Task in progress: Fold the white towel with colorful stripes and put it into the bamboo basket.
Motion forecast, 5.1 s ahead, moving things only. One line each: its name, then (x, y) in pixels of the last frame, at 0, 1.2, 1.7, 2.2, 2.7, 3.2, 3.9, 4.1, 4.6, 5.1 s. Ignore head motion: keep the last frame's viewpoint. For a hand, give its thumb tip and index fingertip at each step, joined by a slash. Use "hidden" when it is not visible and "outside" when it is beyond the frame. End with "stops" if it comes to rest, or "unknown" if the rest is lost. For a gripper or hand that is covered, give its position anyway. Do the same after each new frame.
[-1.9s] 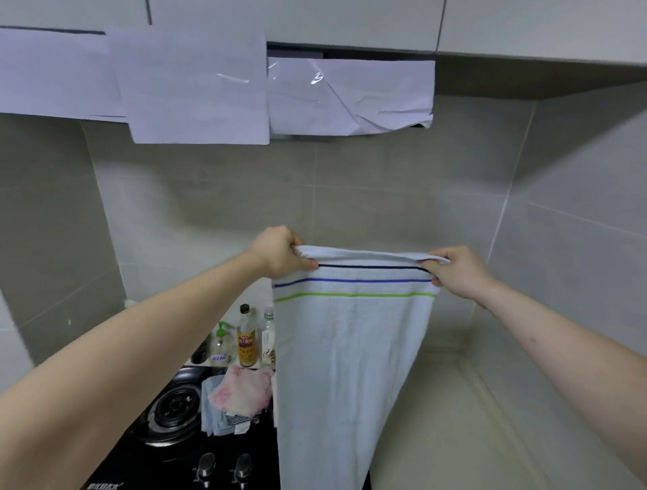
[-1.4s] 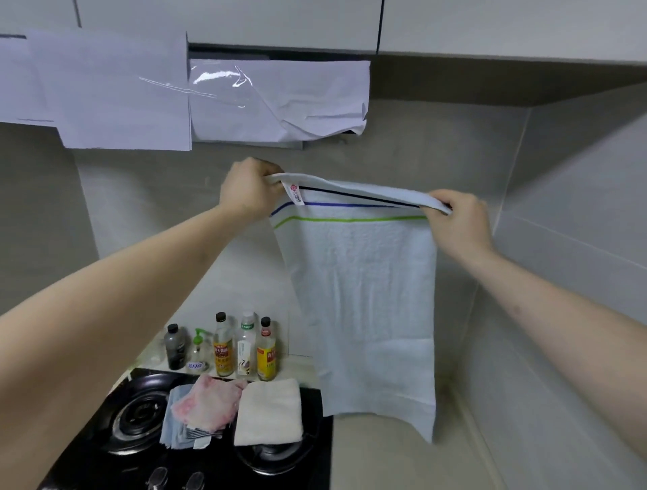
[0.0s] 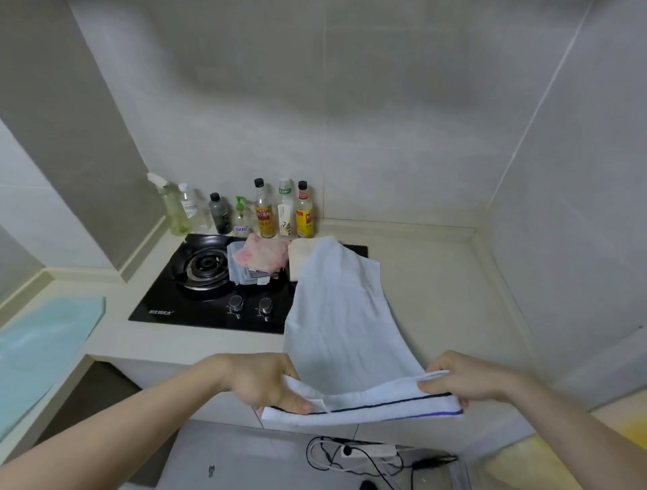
white towel with colorful stripes: (344, 338) (353, 294) (348, 289) (346, 286) (344, 290) (343, 290) (347, 284) (352, 285) (351, 299) (345, 307)
left hand: (320, 408)/(299, 415) (316, 235)/(316, 239) (312, 228)/(313, 231) (314, 230)/(317, 231) (319, 239)/(309, 232) (328, 244)/(323, 238) (332, 231)/(327, 228) (331, 238)/(333, 234) (310, 301)/(319, 299) (293, 316)/(300, 313)
right hand: (420, 387)/(449, 390) (403, 256)/(403, 257) (397, 249)/(399, 252) (391, 253)/(391, 255) (384, 259)/(383, 260) (378, 264)/(377, 256) (386, 255)/(387, 251) (394, 259)/(395, 257) (405, 314)/(396, 313) (390, 329)/(383, 329)

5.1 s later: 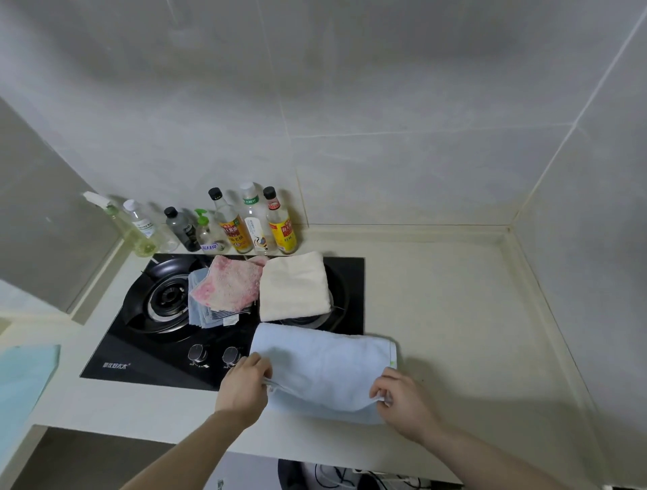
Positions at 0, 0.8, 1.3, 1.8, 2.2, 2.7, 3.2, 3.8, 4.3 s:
white towel with colorful stripes: (323, 369) (325, 384) (358, 408) (323, 422) (332, 424) (336, 424) (335, 421) (347, 414) (346, 398)
left hand: (255, 384)/(266, 378) (279, 391)/(272, 391) (315, 413)/(311, 406) (292, 416)/(301, 411) (304, 401)/(301, 397) (315, 390)/(292, 385) (306, 389)/(302, 386) (315, 391)/(323, 377) (312, 376)/(320, 365)
right hand: (384, 401)/(374, 399) (373, 384)/(382, 382) (397, 396)/(395, 374) (324, 423)/(318, 376) (345, 387)/(344, 362) (352, 392)/(356, 375) (348, 392)/(355, 380) (362, 381)/(365, 372) (366, 373)/(368, 361)

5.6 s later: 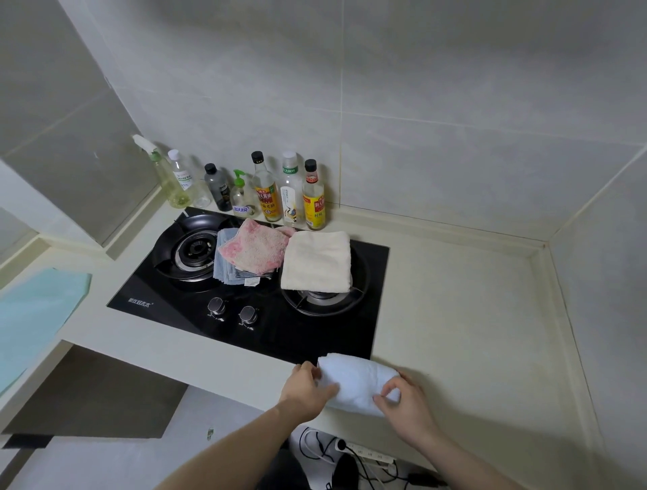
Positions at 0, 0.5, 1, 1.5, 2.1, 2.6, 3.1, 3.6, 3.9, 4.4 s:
white towel with colorful stripes: (357, 383) (350, 388) (187, 414) outside outside hidden hidden hidden hidden outside
left hand: (338, 383)/(319, 375) (327, 388)/(313, 375) (151, 436)/(139, 434) outside unknown
right hand: (374, 399)/(382, 398) (367, 396)/(383, 377) (209, 412)/(223, 383) outside outside unknown

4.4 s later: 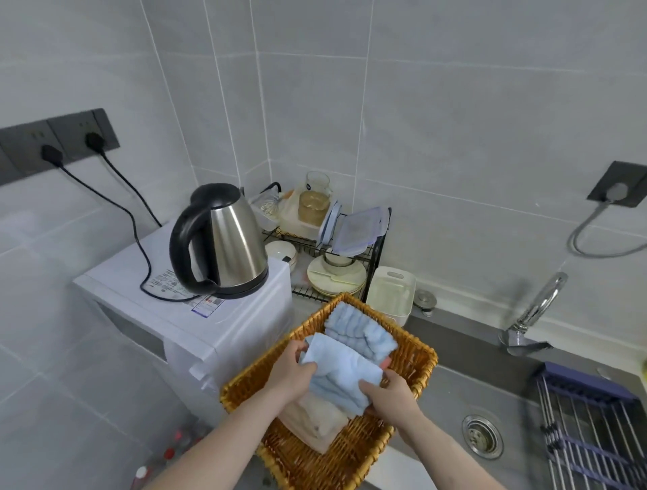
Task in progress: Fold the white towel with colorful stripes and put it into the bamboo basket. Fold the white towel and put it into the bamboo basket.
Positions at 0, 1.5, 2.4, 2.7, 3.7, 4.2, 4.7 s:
white towel with colorful stripes: (342, 372) (333, 355) (333, 355) (333, 355) hidden hidden hidden
left hand: (313, 362)/(309, 346) (306, 386)/(316, 362) (315, 386)/(324, 361) (330, 409)/(347, 387) unknown
right hand: (359, 383)/(365, 378) (345, 386)/(339, 358) (366, 409)/(369, 373) (378, 441)/(393, 400) unknown

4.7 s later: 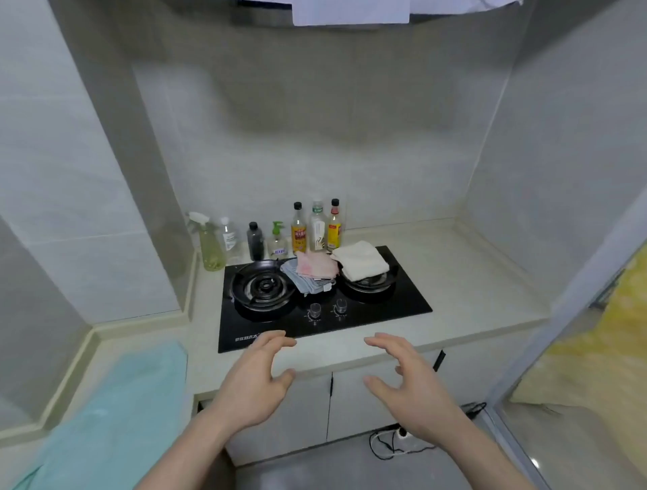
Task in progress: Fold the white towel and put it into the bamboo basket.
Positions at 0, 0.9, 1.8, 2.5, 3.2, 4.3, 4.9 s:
white towel with red lettering: (360, 261) (360, 261) (346, 209) (352, 220) (385, 213) (402, 214) (402, 241)
left hand: (293, 371)/(295, 343) (344, 274)/(337, 269) (361, 164)/(364, 159) (335, 157)/(340, 156) (384, 153)/(381, 147) (410, 157)/(404, 169) (398, 178)/(397, 188)
right hand: (368, 377)/(365, 343) (403, 260)/(399, 246) (389, 210)/(388, 198) (359, 174)/(377, 181) (401, 162)/(415, 171) (431, 164)/(442, 172) (423, 202)/(422, 193)

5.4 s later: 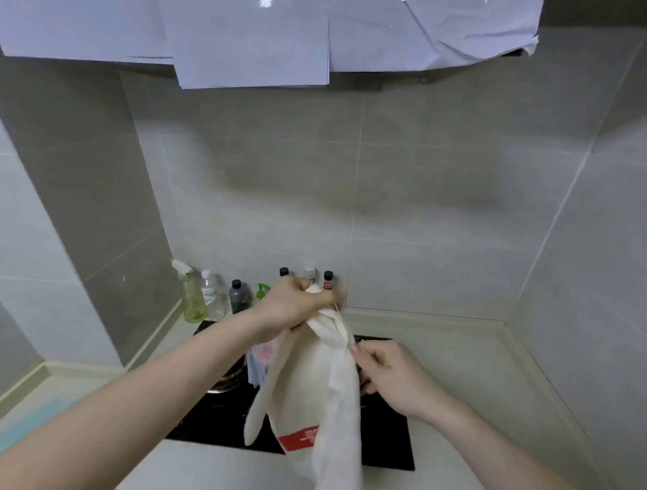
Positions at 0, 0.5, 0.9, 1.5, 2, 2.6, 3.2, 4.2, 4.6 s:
white towel with red lettering: (318, 394) (327, 401) (318, 405) (376, 404) (361, 410) (358, 411) (385, 390) (453, 349) (476, 269)
left hand: (347, 293)/(314, 301) (360, 291)/(331, 295) (364, 287)/(340, 294) (322, 356)/(322, 352) (291, 328)/(298, 332) (400, 330)/(384, 332) (422, 286)/(418, 282) (422, 279)/(411, 283) (435, 169)/(435, 166)
right hand: (349, 344)/(353, 373) (337, 340)/(348, 351) (330, 348)/(349, 365) (401, 302)/(422, 324) (451, 435)/(454, 438) (405, 362)/(408, 337) (410, 384)/(412, 381) (506, 328)/(518, 335) (571, 169)/(559, 172)

